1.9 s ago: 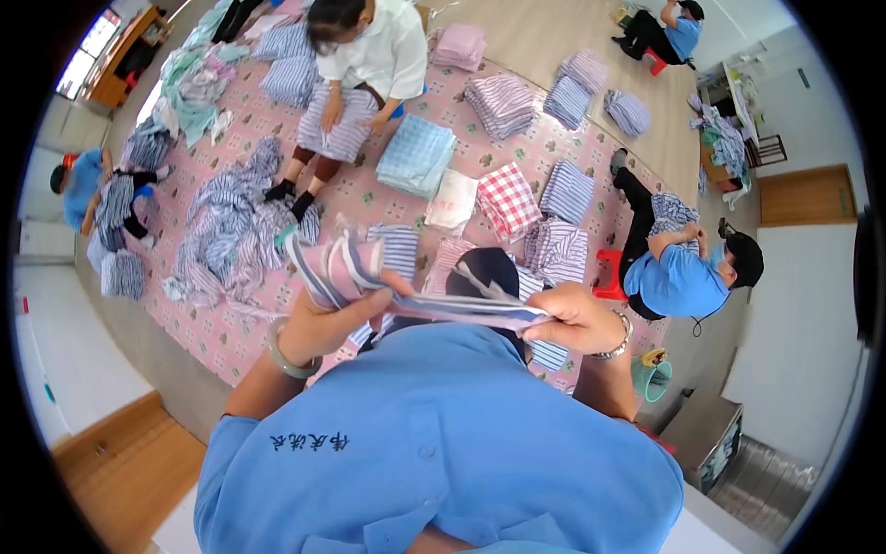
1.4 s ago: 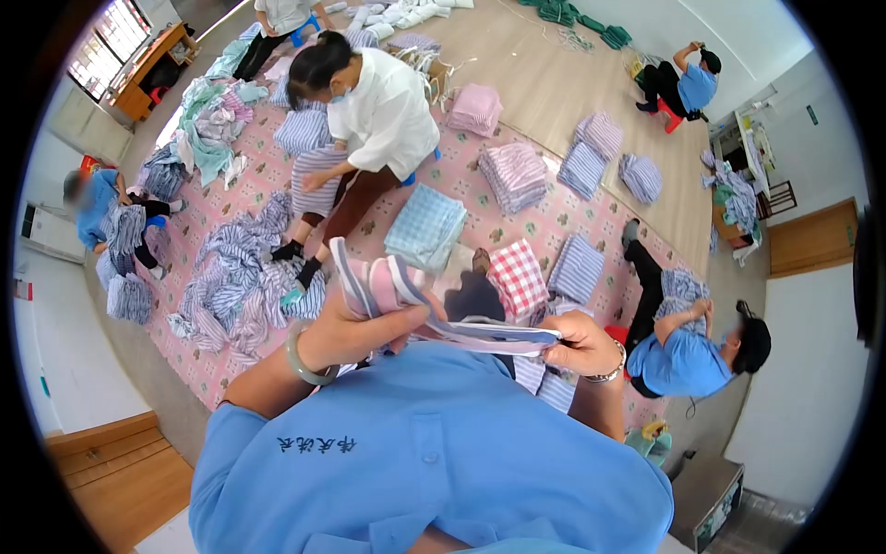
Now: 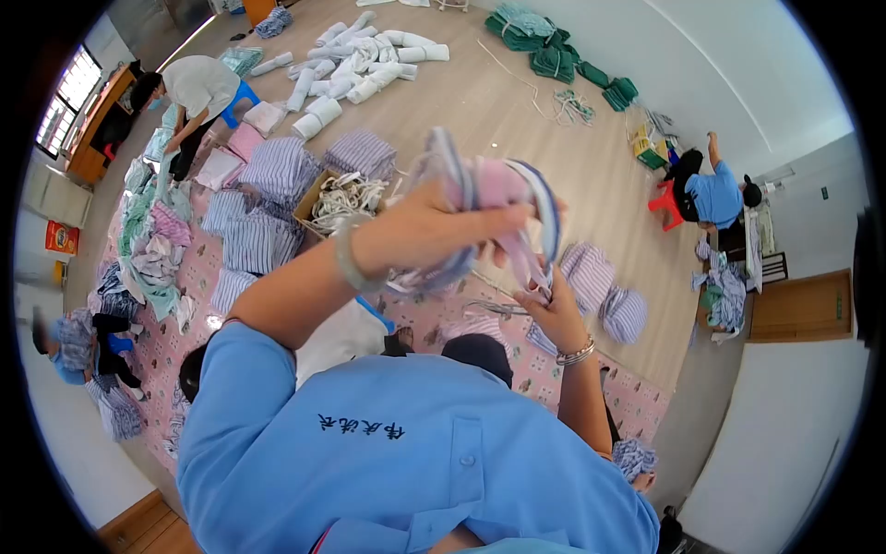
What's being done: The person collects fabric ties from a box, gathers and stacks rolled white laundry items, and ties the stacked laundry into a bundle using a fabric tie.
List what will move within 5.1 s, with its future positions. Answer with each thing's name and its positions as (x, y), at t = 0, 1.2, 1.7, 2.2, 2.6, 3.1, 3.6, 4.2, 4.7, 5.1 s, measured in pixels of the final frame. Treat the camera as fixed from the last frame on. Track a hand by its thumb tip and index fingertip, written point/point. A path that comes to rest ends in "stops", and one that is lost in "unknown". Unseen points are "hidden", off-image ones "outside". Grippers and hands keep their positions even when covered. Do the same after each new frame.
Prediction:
bunch of striped fabric ties: (485, 201) (519, 1) outside outside outside outside outside outside outside outside
left hand: (522, 214)/(534, 222) outside outside outside outside outside outside outside outside outside
right hand: (521, 299)/(536, 260) (578, 47)/(550, 50) (559, 9)/(552, 10) outside outside outside outside outside outside outside

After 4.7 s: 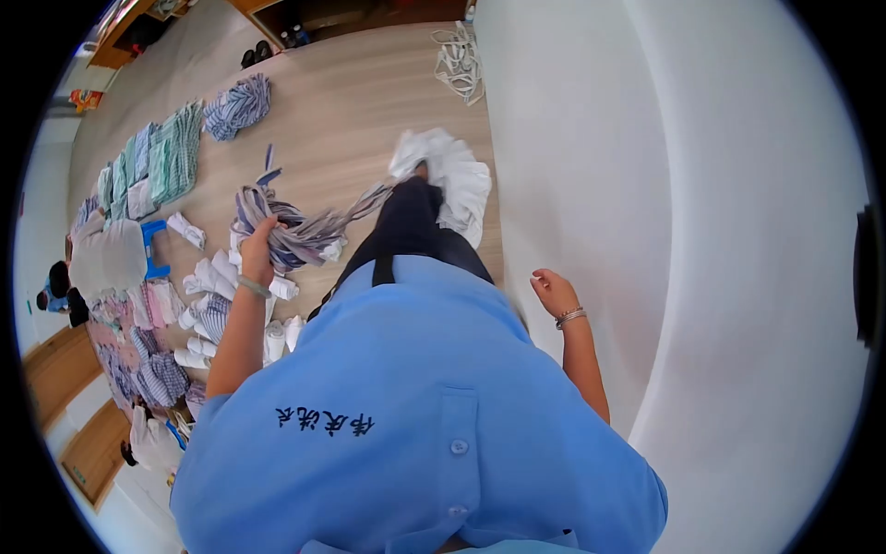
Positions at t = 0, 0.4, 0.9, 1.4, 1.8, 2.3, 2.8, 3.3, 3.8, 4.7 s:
bunch of striped fabric ties: (288, 233) (288, 228) (269, 260) (282, 315) (317, 352) (314, 343) (299, 355) (268, 380) (225, 412) (161, 308)
gray rolling stool: (484, 327) (484, 327) (484, 327) (484, 327) (484, 327) (480, 328) (453, 331) (437, 296) (315, 253) (289, 208)
left hand: (271, 218)/(278, 220) (277, 223)/(283, 227) (281, 267)/(280, 281) (295, 326)/(294, 336) (318, 360)/(315, 362) (317, 364)/(311, 361) (310, 371)/(301, 361) (279, 397)/(275, 395) (226, 411)/(235, 415) (160, 316)/(164, 318)
right hand: (532, 280)/(534, 274) (514, 283)/(514, 282) (485, 312)/(485, 309) (493, 316)/(494, 318) (517, 361)/(535, 352) (515, 343)/(535, 340) (478, 346)/(487, 349) (458, 312)/(466, 313) (321, 261)/(329, 262) (299, 221)/(308, 223)

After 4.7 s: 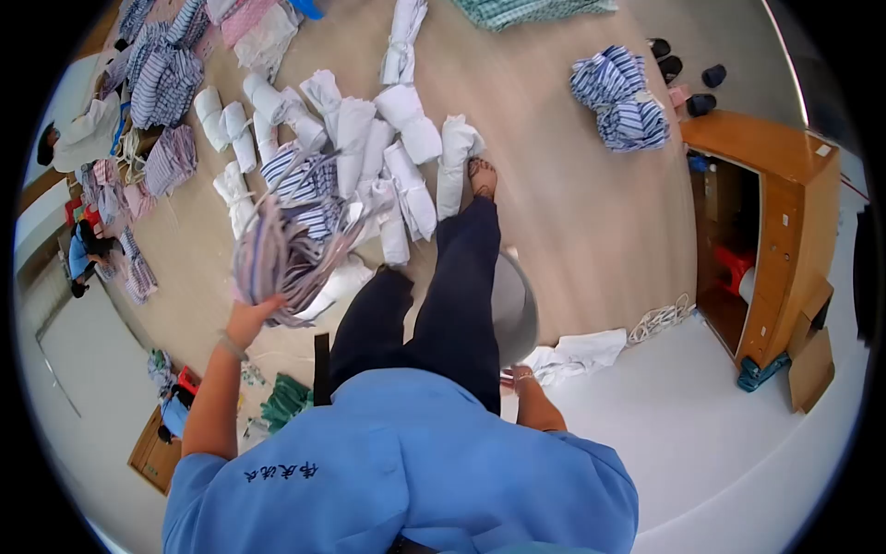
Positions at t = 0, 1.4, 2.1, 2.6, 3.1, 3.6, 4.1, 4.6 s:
bunch of striped fabric ties: (281, 259) (288, 311) (289, 269) (360, 317) (539, 334) hidden hidden hidden
gray rolling stool: (514, 309) (448, 319) (460, 307) (462, 284) stops
left hand: (277, 299)/(274, 284) (275, 340)/(275, 326) (264, 293)/(262, 282) (366, 311)/(367, 294) (388, 344)/(394, 324) (318, 253)/(321, 248) (366, 307)/(366, 297) (360, 306)/(358, 294)
right hand: (508, 356)/(507, 359) (436, 297)/(437, 281) (450, 307)/(448, 302) (386, 334)/(369, 314) (609, 341)/(628, 344) (546, 225)/(551, 218) (309, 221)/(308, 217) (298, 220)/(303, 208)

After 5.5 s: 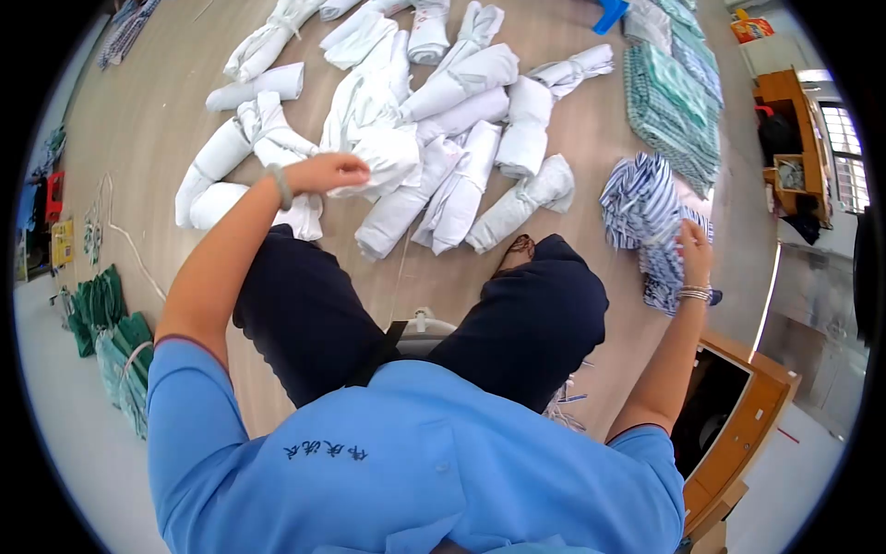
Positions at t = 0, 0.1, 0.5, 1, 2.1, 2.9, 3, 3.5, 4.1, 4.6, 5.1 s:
crumpled white garment: (374, 125) (372, 132) (368, 116) (382, 186) (205, 373) stops
single blue and white fabric tie: hidden hidden hidden hidden hidden hidden (568, 383) (621, 395) (412, 299) (389, 288) (401, 311)
left hand: (365, 182)/(368, 174) (369, 162)/(359, 142) (375, 149)/(368, 132) (266, 238)/(298, 190) (149, 332)/(135, 314) (276, 301)/(277, 240) (325, 318)/(331, 254) (582, 493)/(619, 458) (108, 324)/(123, 332) (170, 316)/(170, 311) (267, 242)/(256, 229)
right hand: (682, 224)/(681, 222) (623, 227)/(620, 227) (570, 242)/(568, 239) (436, 225)/(415, 180) (577, 381)/(576, 380) (564, 405)/(560, 408) (582, 410)/(577, 415) (603, 489)/(614, 483) (643, 426)/(639, 426) (648, 333)/(659, 335) (609, 284)/(626, 264)

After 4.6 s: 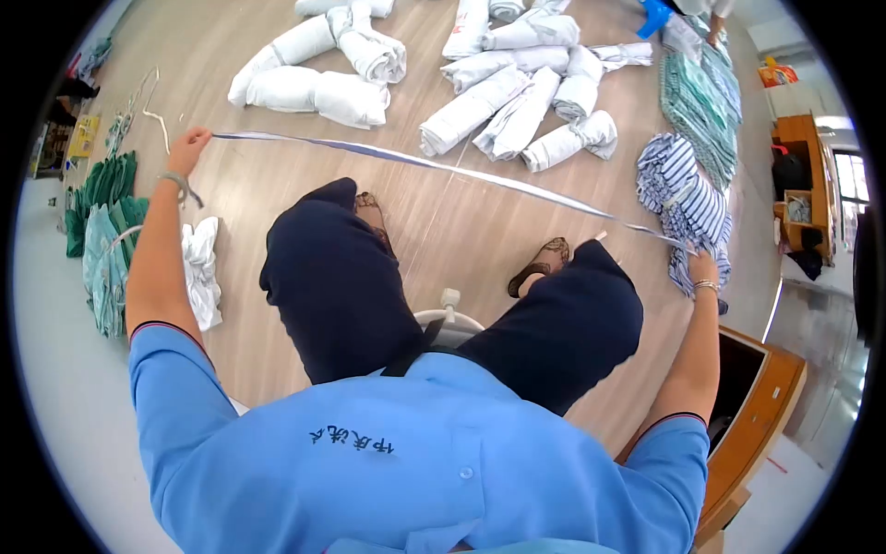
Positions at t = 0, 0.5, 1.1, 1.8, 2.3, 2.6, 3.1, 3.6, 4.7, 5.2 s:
single blue and white fabric tie: (450, 168) (443, 218) (443, 218) (443, 218) (443, 218) (443, 218) (443, 218) (443, 218) (443, 218) (428, 154)
rolled white laundry item: (367, 42) (367, 42) (383, 32) (484, 120) (513, 175) (527, 190) (529, 144) (513, 210) (523, 147) (527, 143)
thick rolled white laundry item: (316, 94) (316, 94) (316, 94) (320, 93) (408, 64) (473, 177) (484, 125) (462, 186) (472, 142) (470, 145)
left hand: (209, 135)/(208, 136) (338, 101)/(326, 94) (380, 46)/(382, 51) (334, 78)/(324, 102) (396, 66)/(401, 68) (468, 185)/(464, 178) (489, 116)/(479, 115) (455, 218)/(440, 190) (456, 158)/(442, 145) (425, 133)/(425, 134)
right hand: (690, 246)/(697, 257) (647, 219)/(661, 205) (471, 85)/(474, 75) (492, 129)/(485, 136) (512, 184)/(530, 184) (501, 209)/(524, 219) (522, 143)/(537, 149) (506, 227)/(529, 216) (533, 160)/(542, 157) (560, 188)/(557, 188)

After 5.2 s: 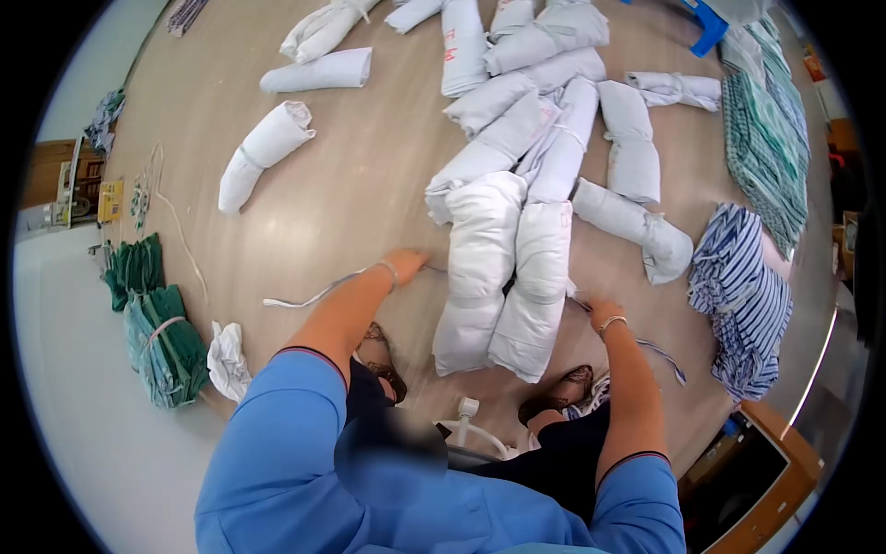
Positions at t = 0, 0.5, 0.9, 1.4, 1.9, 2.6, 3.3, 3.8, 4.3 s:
single blue and white fabric tie: (435, 269) (418, 263) stops
rolled grayish-white laundry item: (633, 229) (633, 223) (627, 254) (483, 275) (488, 266) (487, 280) stops
rolled white laundry item: (263, 152) (263, 152) (263, 152) (263, 152) (263, 152) (263, 152) (263, 152) (264, 155) (389, 68)
left hand: (418, 266)/(420, 264) (367, 252)/(365, 248) (389, 279)/(400, 255) (493, 305)/(472, 252) (506, 302)/(464, 252) (461, 274)/(446, 249) (287, 155)/(296, 129) (302, 130)/(302, 129) (281, 71)/(281, 73)
right hand: (590, 310)/(587, 306) (641, 241)/(650, 213) (635, 278)/(645, 259) (501, 297)/(515, 278) (611, 240)/(612, 235) (660, 259)/(651, 254) (523, 164)/(522, 154) (482, 166)/(486, 161) (365, 106)/(400, 74)

